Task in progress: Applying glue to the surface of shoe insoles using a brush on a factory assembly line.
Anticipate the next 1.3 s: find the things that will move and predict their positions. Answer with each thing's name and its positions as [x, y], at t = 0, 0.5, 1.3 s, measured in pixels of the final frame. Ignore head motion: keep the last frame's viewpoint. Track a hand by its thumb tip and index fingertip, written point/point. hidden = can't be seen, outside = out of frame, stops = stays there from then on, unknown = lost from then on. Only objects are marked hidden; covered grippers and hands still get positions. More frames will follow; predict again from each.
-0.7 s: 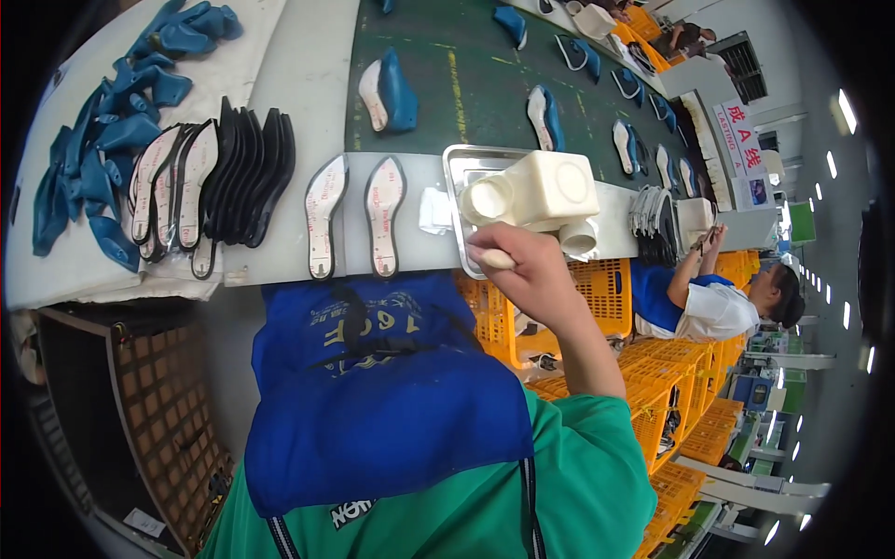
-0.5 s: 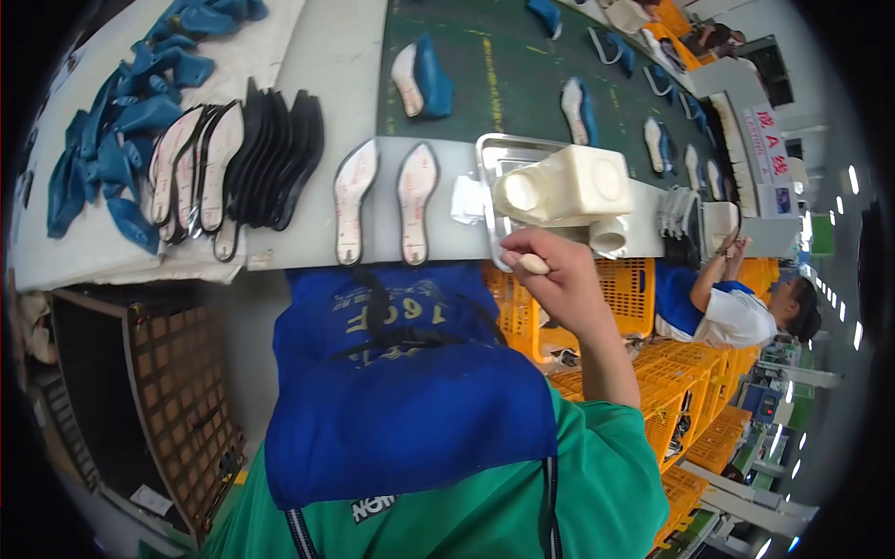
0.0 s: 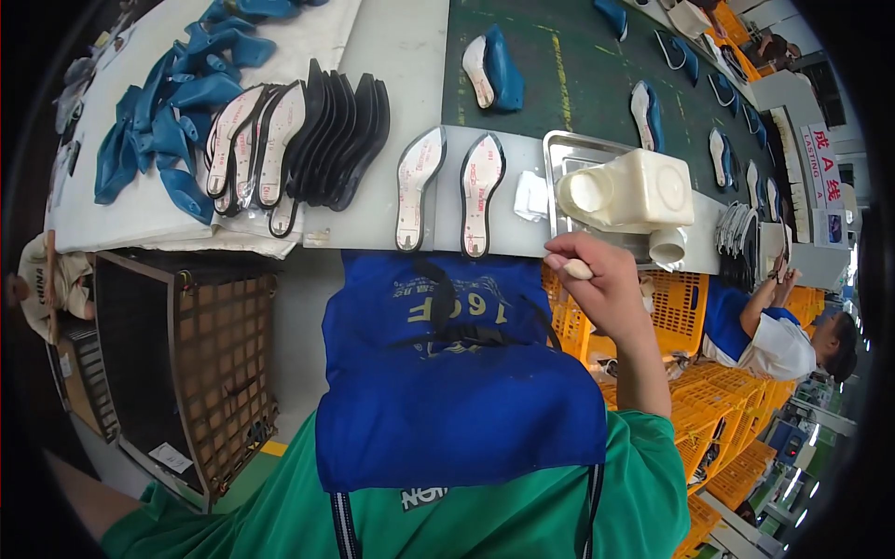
left hand: [106, 382]/[151, 345] [245, 329]/[298, 285] [280, 379]/[292, 392]

